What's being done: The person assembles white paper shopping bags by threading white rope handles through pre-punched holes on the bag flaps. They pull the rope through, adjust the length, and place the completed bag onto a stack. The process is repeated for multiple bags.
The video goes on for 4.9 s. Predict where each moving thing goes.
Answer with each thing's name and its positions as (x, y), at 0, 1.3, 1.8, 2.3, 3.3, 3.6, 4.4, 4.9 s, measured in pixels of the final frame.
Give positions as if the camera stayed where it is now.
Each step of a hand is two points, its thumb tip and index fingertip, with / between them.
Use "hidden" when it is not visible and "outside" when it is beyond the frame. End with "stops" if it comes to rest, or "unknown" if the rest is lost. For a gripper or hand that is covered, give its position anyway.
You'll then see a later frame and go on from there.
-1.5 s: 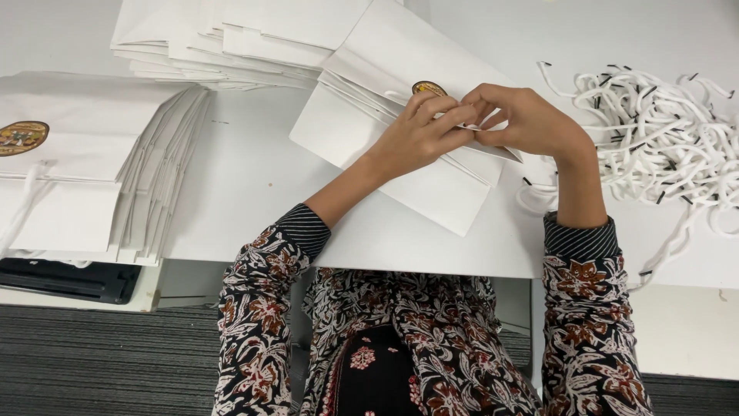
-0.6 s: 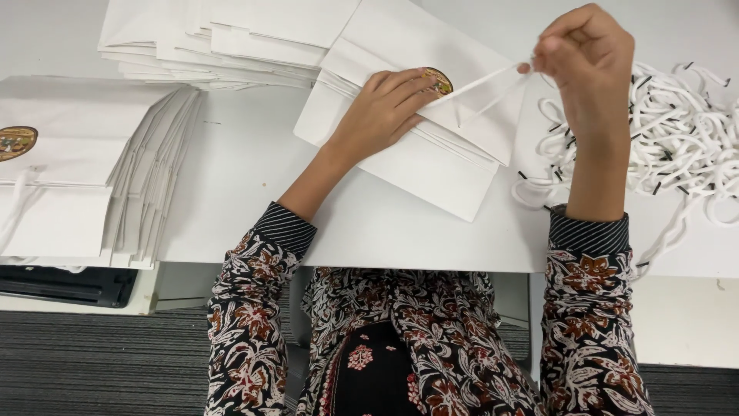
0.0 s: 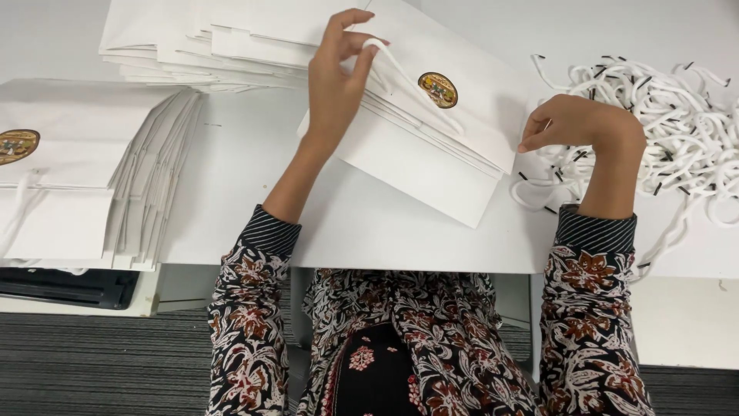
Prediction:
white paper bag with oval logo: (432, 81) (434, 87) (436, 85) (447, 84) (460, 74) stops
white rope handle: (398, 69) (451, 82) stops
white rope handle: hidden hidden (491, 219) (420, 190) (426, 187) (426, 188) (424, 180) (426, 178)
plain white flat paper bag: (404, 168) (404, 168) (404, 168) (420, 169) (451, 166) (458, 164) stops
left hand: (376, 48)/(374, 24) (363, 103)/(380, 111) (378, 121)/(385, 83) (408, 104)/(396, 91) (415, 112)/(415, 93) (413, 112)/(414, 94) (426, 105)/(413, 95) (427, 106)/(413, 97)

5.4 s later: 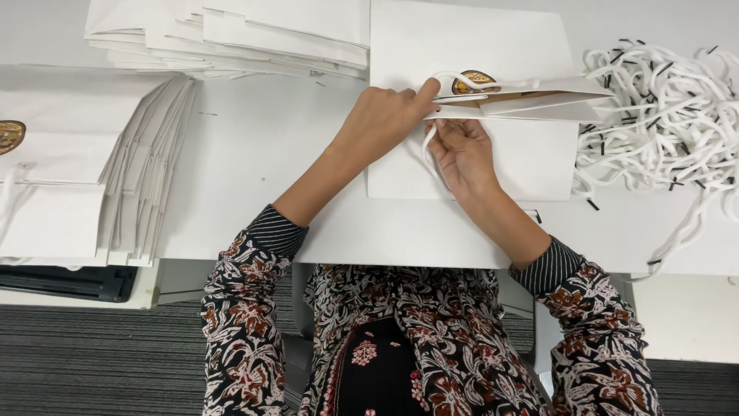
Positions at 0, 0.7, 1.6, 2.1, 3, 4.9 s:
white paper bag with oval logo: (473, 62) (472, 63) (469, 63) (473, 63) (471, 65) (453, 80)
white rope handle: (434, 173) (436, 178) (434, 177) (431, 176) (424, 180) (583, 134)
plain white flat paper bag: (471, 162) (471, 162) (471, 162) (471, 162) (471, 162) (450, 174)
left hand: (433, 105)/(423, 93) (432, 102)/(422, 91) (435, 105)/(422, 95) (423, 114)/(442, 103) (429, 108)/(428, 95) (450, 143)/(465, 101)
right hand: (440, 120)/(441, 111) (442, 115)/(447, 107) (443, 121)/(440, 112) (455, 119)/(443, 117) (454, 118)/(433, 120) outside/(717, 147)

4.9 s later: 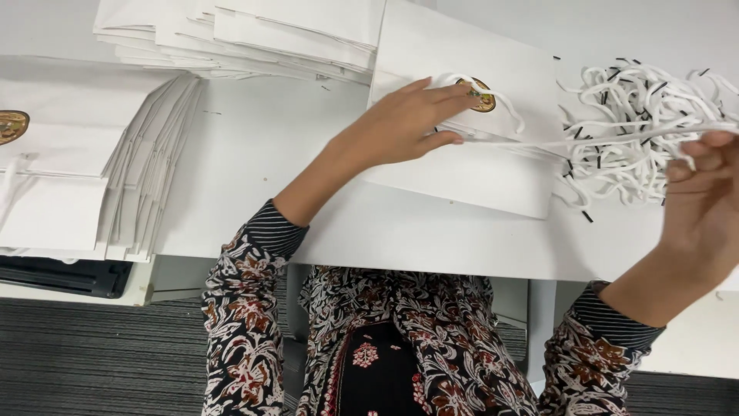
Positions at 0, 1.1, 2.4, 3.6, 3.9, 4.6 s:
white rope handle: (589, 140) (483, 166) (468, 178) (477, 186) stops
left hand: (460, 143)/(476, 102) (486, 110)/(464, 106) (491, 102)/(468, 99) (477, 114)/(492, 96) (488, 128)/(500, 119) (510, 135)/(512, 136)
right hand: outside/(719, 157) (502, 142)/(495, 153) (515, 123)/(501, 132) (518, 136)/(521, 132) (515, 140)/(523, 124) (522, 137)/(515, 129)

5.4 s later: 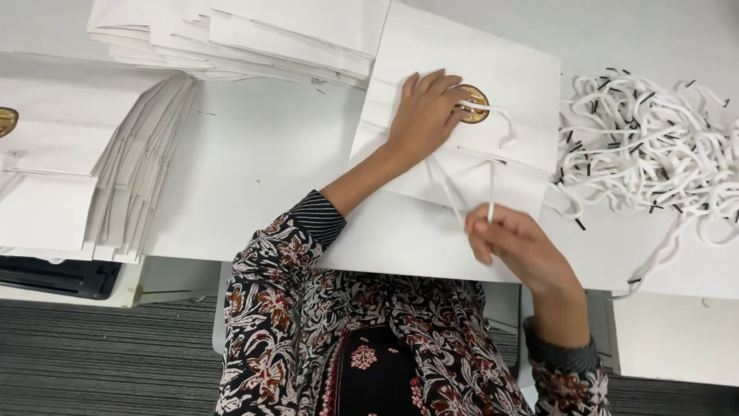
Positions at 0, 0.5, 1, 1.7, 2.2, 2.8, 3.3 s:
white paper bag with oval logo: (465, 90) (509, 169) (517, 157) (511, 165) (512, 165) (488, 180) (464, 178)
white rope handle: (483, 109) (480, 108) (477, 147) (473, 193) (435, 195) (404, 213) (487, 190)
white rope handle: (471, 225) (498, 222) (514, 204) (464, 206) (440, 216) (415, 238) (473, 202)
plain white flat paper bag: (445, 180) (437, 237) (440, 235) (440, 235) (440, 235) (427, 250) (387, 231)
left hand: (462, 113)/(466, 93) (476, 92)/(485, 79) (487, 198)/(522, 171) (448, 186)/(453, 176) (428, 236)/(417, 213) (407, 255)/(379, 241) (509, 185)/(489, 169)
right hand: (479, 226)/(468, 235) (476, 241)/(470, 248) (502, 229)/(483, 199) (515, 166)/(523, 142) (517, 166)/(524, 140) (512, 153)/(521, 130) (487, 314)/(484, 233)

